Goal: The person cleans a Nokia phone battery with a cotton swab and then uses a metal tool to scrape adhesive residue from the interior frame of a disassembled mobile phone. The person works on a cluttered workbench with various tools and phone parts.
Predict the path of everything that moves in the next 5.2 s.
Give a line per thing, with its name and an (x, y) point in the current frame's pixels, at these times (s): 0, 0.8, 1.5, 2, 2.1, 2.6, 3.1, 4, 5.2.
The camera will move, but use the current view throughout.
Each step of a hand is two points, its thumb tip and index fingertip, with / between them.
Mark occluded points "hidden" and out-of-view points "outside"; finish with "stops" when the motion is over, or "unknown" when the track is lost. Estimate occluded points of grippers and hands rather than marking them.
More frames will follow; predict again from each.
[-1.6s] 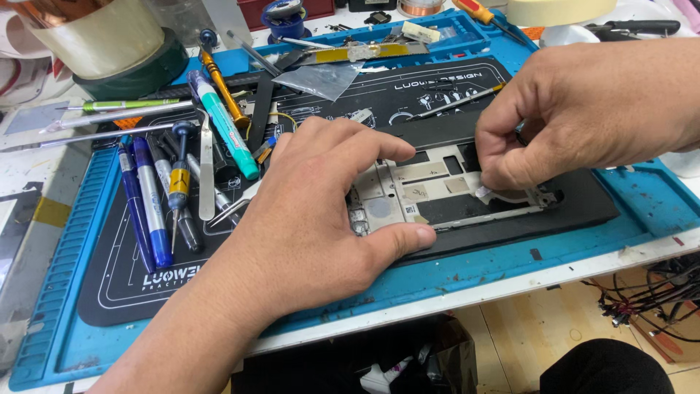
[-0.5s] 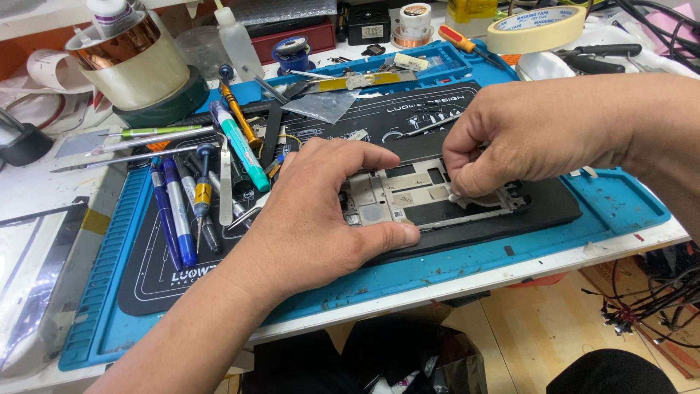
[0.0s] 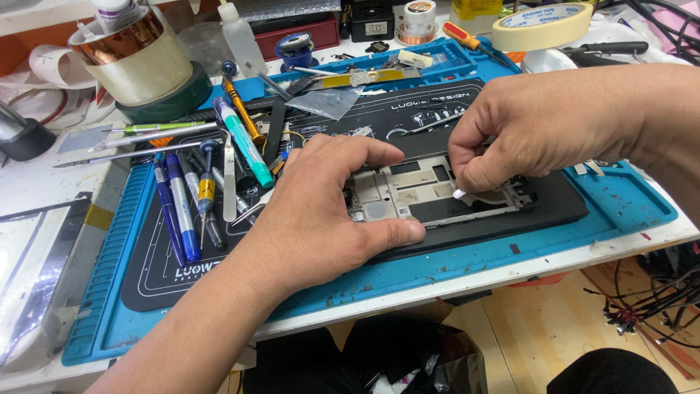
long metal scraper tool: (460, 194) (468, 198) (463, 197) (457, 199) (457, 197) (457, 201) (455, 192) hidden (596, 83)
left hand: (420, 243)/(395, 163) (420, 242)/(395, 165) (418, 243)/(394, 166) (417, 244)/(397, 167) (414, 243)/(392, 169) (415, 246)/(395, 172) (415, 239)/(391, 165) (393, 147)/(384, 97) (388, 156)/(385, 143)
right hand: (461, 191)/(487, 192) (473, 198)/(500, 196) (464, 198)/(493, 198) (460, 198)/(489, 201) (458, 194)/(489, 197) (462, 201)/(489, 204) (459, 187)/(485, 189) (569, 59)/(545, 66) (548, 105)/(540, 119)

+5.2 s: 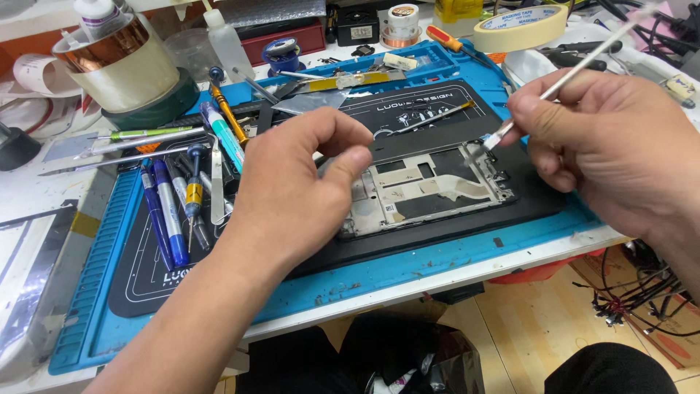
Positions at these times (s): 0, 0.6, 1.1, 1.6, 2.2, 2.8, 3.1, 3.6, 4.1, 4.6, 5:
long metal scraper tool: (567, 78) (529, 100) (529, 102) (518, 100) (521, 102) (529, 106) (527, 104) (532, 102) (525, 103) (528, 98) (522, 99)
left hand: (368, 153)/(366, 141) (402, 236)/(381, 162) (404, 234)/(383, 172) (405, 236)/(384, 175) (407, 238)/(384, 176) (402, 236)/(382, 178) (407, 240)/(384, 179) (404, 241)/(383, 181) (411, 241)/(386, 185) stops
right hand: (523, 100)/(517, 114) (490, 133)/(490, 135) (489, 135)/(489, 136) (468, 170)/(479, 153) (462, 174)/(480, 162) (464, 166)/(480, 150) (462, 169)/(477, 157) (469, 161)/(487, 143) (466, 167)/(482, 154) (470, 165)/(480, 152) (463, 167)/(476, 157)

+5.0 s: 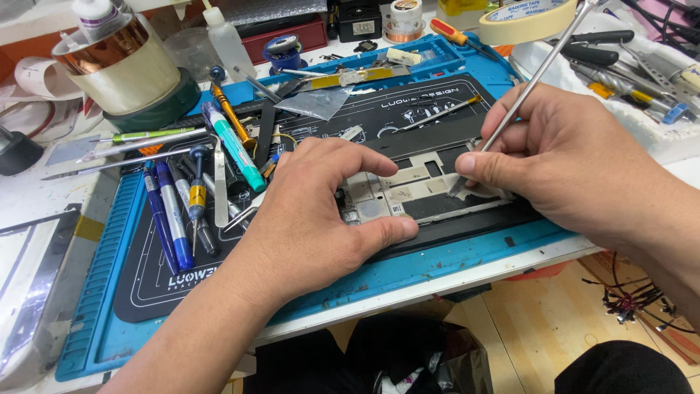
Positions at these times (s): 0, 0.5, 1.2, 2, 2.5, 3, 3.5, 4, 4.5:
long metal scraper tool: (528, 90) (519, 101) (530, 95) (536, 72) (448, 83) (436, 74) (436, 60) stops
flat metal pry spatula: (220, 183) (220, 183) (220, 183) (220, 183) (220, 183) (218, 144) (218, 61) (427, 62) (244, 107)
left hand: (414, 234)/(390, 178) (418, 238)/(393, 177) (414, 239)/(389, 180) (416, 241)/(388, 177) (188, 154)/(191, 121) (222, 164)/(211, 174) (230, 79)/(209, 73) (422, 86)/(426, 80) (232, 128)/(217, 116)
right hand: (467, 160)/(481, 150) (460, 173)/(475, 159) (464, 168)/(481, 153) (487, 125)/(484, 107) (476, 98)/(485, 88) (485, 100)/(476, 93) (423, 85)/(412, 75) outside/(402, 58) (470, 107)/(460, 130)

